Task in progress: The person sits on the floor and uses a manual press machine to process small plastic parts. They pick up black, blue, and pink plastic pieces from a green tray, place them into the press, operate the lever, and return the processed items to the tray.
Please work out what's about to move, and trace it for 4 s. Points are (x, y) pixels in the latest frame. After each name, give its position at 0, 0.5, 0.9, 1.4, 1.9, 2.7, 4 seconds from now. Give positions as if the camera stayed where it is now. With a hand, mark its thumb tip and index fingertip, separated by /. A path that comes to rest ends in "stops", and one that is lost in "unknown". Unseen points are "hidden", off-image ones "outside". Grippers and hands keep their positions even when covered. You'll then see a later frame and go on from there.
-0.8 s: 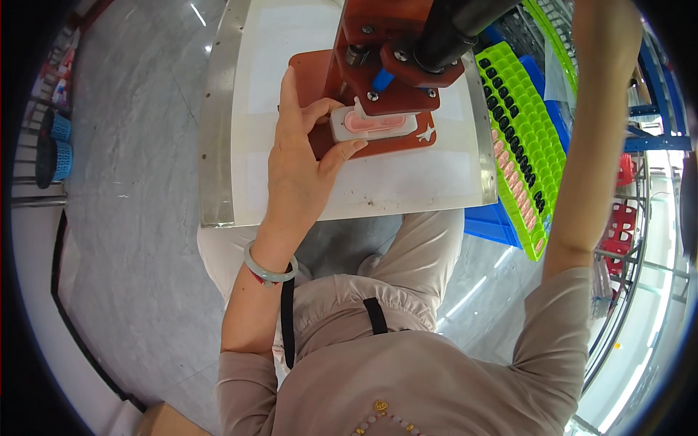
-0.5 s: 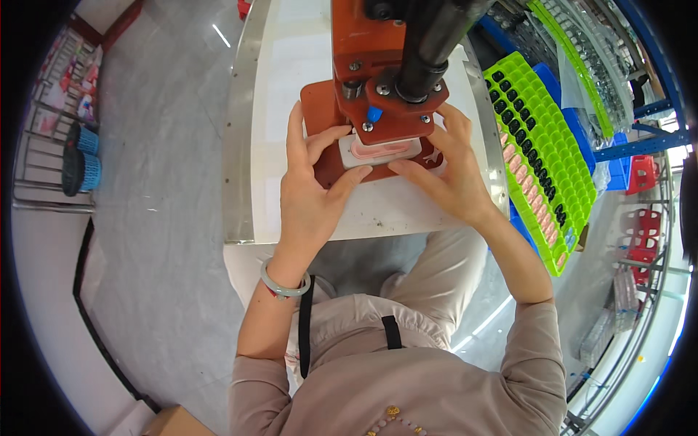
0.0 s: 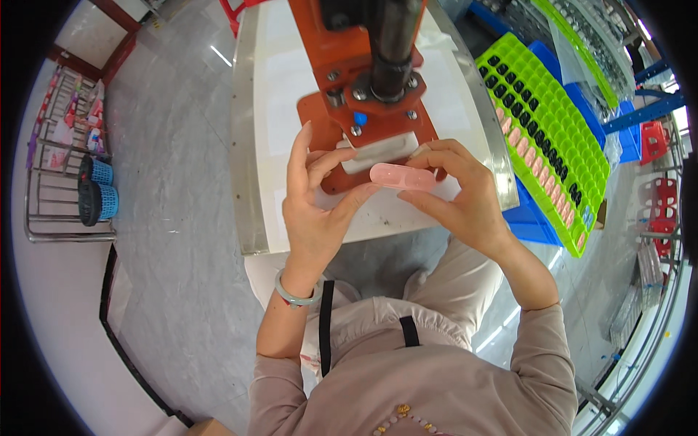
pink oval plastic case: (402, 177) (472, 225) (580, 242) stops
pink oval plastic case: (570, 218) (570, 218) (570, 218) (570, 218) (584, 219) (380, 145) (367, 152)
left hand: (374, 191)/(311, 127) (448, 238)/(415, 153) (308, 189)/(272, 162) (308, 171)/(249, 150) (285, 174)/(253, 154) (368, 174)/(327, 138) (363, 172)/(328, 138)
right hand: (414, 192)/(416, 164) (467, 244)/(487, 214) (575, 242)/(578, 250) (562, 227)/(565, 232) (581, 227)/(583, 231) (408, 140)/(406, 129) unknown

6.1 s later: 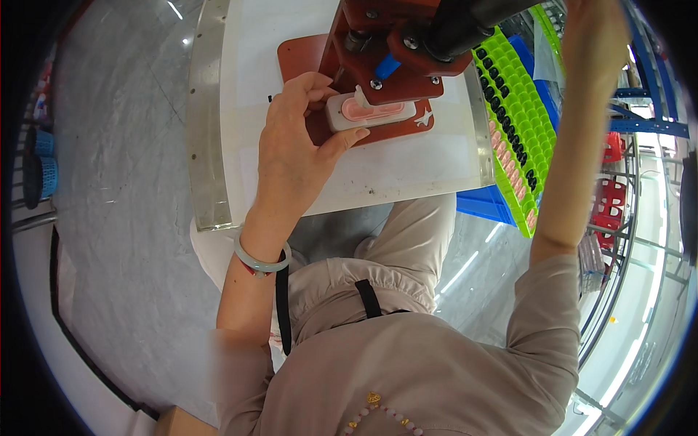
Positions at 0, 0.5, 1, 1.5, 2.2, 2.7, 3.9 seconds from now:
pink oval plastic case: (373, 109) (380, 107) (438, 175) (498, 214) (525, 242) (512, 235) (520, 203)
left hand: (360, 132)/(329, 88) (362, 133)/(342, 89) (354, 145)/(338, 109) (370, 171)/(359, 129) (488, 241)/(505, 210) (478, 231)/(496, 205) (295, 137)/(260, 101)
right hand: (532, 4)/outside (378, 121)/(385, 87) (420, 187)/(450, 154) (463, 220)/(510, 201) (499, 245)/(539, 235) (489, 244)/(521, 222) (507, 191)/(507, 198)

